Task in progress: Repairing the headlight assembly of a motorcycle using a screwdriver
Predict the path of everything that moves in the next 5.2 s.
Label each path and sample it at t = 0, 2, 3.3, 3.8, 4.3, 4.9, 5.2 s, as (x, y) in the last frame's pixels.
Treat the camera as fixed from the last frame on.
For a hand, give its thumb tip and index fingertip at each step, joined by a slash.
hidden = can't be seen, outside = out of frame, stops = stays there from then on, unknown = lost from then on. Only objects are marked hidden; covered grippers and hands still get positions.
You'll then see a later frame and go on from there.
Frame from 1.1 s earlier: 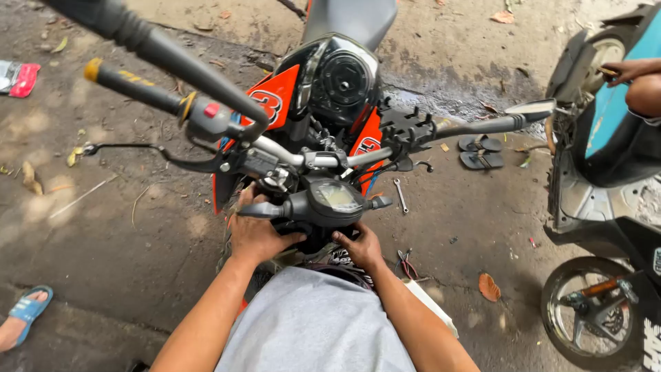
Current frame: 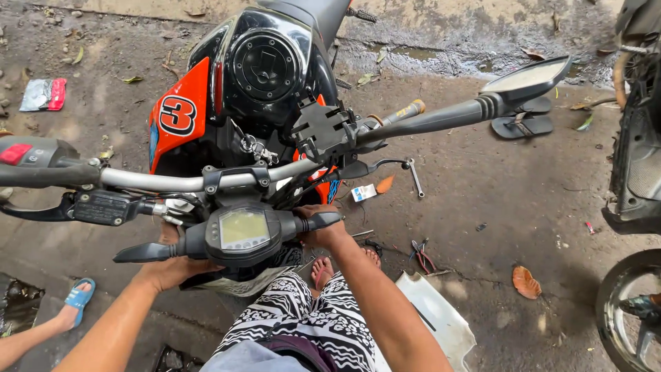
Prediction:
black headlight assembly with clear lens: (253, 273) (229, 264) (265, 271) (278, 266) (278, 268) (275, 270) (273, 269)
left hand: (221, 250)/(222, 222) (229, 284)/(225, 275) (311, 272)/(271, 265) (308, 269)/(271, 260) (305, 272)/(270, 263) (308, 272)/(274, 269) (309, 272)/(274, 273)
right hand: (295, 231)/(293, 211) (287, 260)/(291, 235) (336, 235)/(330, 229) unknown

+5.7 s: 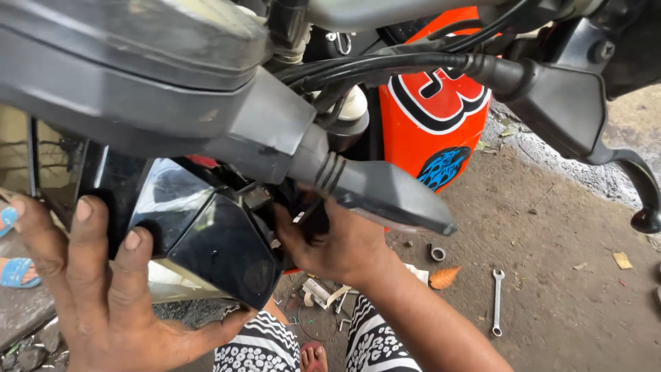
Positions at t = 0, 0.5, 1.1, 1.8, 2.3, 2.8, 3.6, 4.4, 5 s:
black headlight assembly with clear lens: (139, 215) (110, 214) (107, 216) (108, 215) (112, 206) (119, 202) (118, 211) (126, 218) (136, 224)
left hand: (266, 305)/(134, 231) (244, 324)/(127, 245) (214, 308)/(125, 248) (252, 324)/(125, 253) (255, 317)/(126, 246) (261, 320)/(131, 241) (259, 324)/(137, 251) (272, 308)/(150, 239) (274, 318)/(166, 217)
right hand: (279, 214)/(296, 195) (281, 256)/(276, 209) (304, 245)/(276, 202) (295, 226)/(284, 204) (282, 217)/(294, 186) (284, 214)/(254, 152) (292, 222)/(256, 205) (288, 219)/(266, 210) (302, 221)/(274, 192)

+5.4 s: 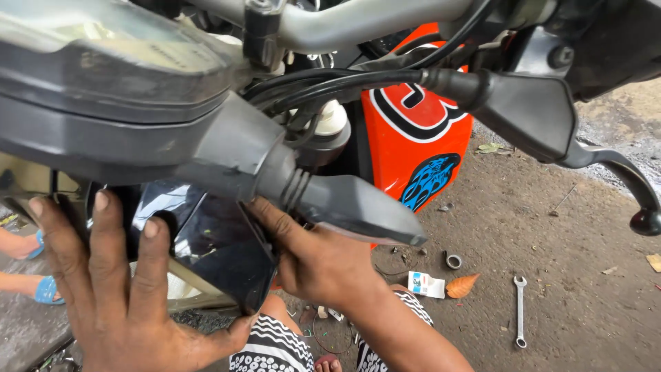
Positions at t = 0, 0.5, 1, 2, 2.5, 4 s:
black headlight assembly with clear lens: (139, 232) (154, 234) (161, 232) (191, 250) (192, 245) (126, 261)
left hand: (269, 306)/(153, 217) (251, 299)/(164, 209) (251, 308)/(161, 214) (263, 304)/(155, 255) (271, 308)/(164, 260) (124, 208)/(103, 145)
right hand: (284, 232)/(253, 198) (216, 306)/(287, 188) (224, 314)/(288, 187) (282, 320)/(302, 206) (279, 316)/(311, 203) (206, 201)/(252, 129)

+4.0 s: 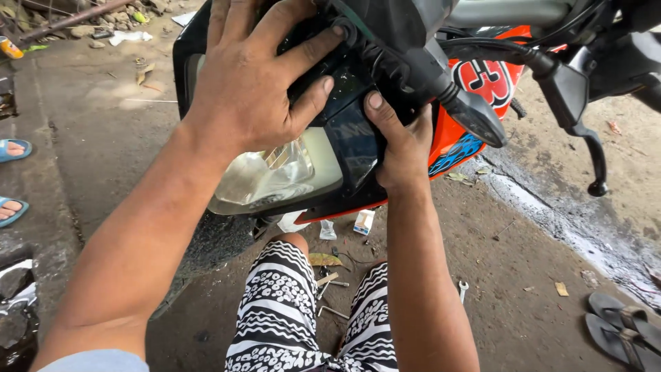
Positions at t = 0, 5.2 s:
black headlight assembly with clear lens: (284, 129) (283, 113)
right hand: (372, 96)/(395, 65) (418, 305)/(416, 298)

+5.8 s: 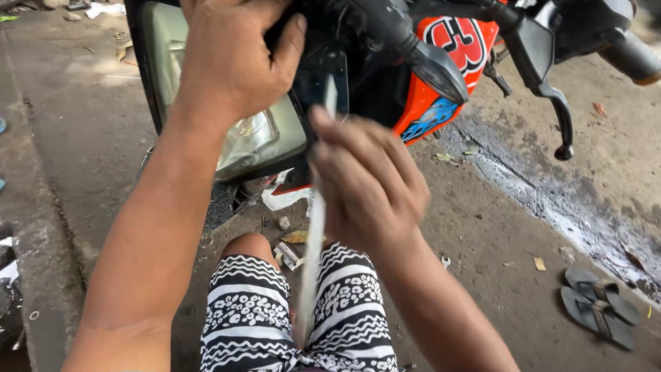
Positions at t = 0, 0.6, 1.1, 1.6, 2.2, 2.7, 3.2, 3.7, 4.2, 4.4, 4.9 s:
black headlight assembly with clear lens: (243, 93) (235, 92) (233, 96) (225, 82) (214, 64) (186, 16) (155, 3) (175, 17) outside outside outside
long silver hex key: (317, 212) (290, 101) (211, 60) (121, 37) (204, 13) outside (326, 146) (265, 48) (241, 8) outside outside
left hand: (302, 19)/(293, 19) (293, 14)/outside (268, 10)/(266, 31) unknown
right hand: (326, 171)/(328, 155) (307, 47)/(290, 35) (284, 23)/(257, 4) (264, 113)/(265, 90) (107, 30)/(128, 5) (224, 90)/(216, 54) (331, 188)/(327, 201) (263, 30)/(285, 55) (185, 6)/(237, 34) outside/(265, 16) outside

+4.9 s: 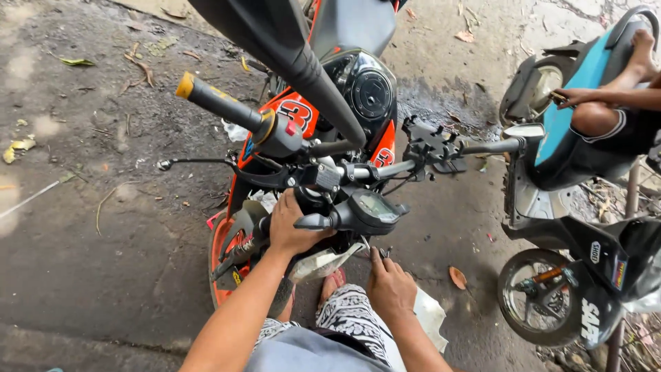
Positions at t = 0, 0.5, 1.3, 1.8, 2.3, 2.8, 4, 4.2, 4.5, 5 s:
black headlight assembly with clear lens: (322, 254) (323, 254) (314, 257) (316, 257) (313, 257) (313, 258) (333, 259) (331, 260) (322, 266) (319, 268)
long silver hex key: (368, 247) (369, 251) (371, 265) (374, 268) (374, 263) (373, 266) (375, 252) (371, 252) (370, 249) (365, 270)
left hand: (335, 231)/(292, 189) (329, 223)/(290, 190) (366, 249)/(369, 253) (367, 246)/(368, 250) (368, 239)/(368, 242) (364, 239)/(361, 241) (333, 242)/(296, 195) (332, 246)/(296, 196) (328, 247)/(295, 198) (325, 246)/(298, 205)
right hand: (373, 270)/(375, 248) (375, 250)/(375, 256) (370, 298)/(378, 275) (375, 288)/(384, 287) (385, 284)/(382, 283) (373, 283)/(380, 266) (377, 255)/(375, 250) (375, 258)/(375, 254) (369, 265)/(367, 252) (355, 286)/(362, 264)

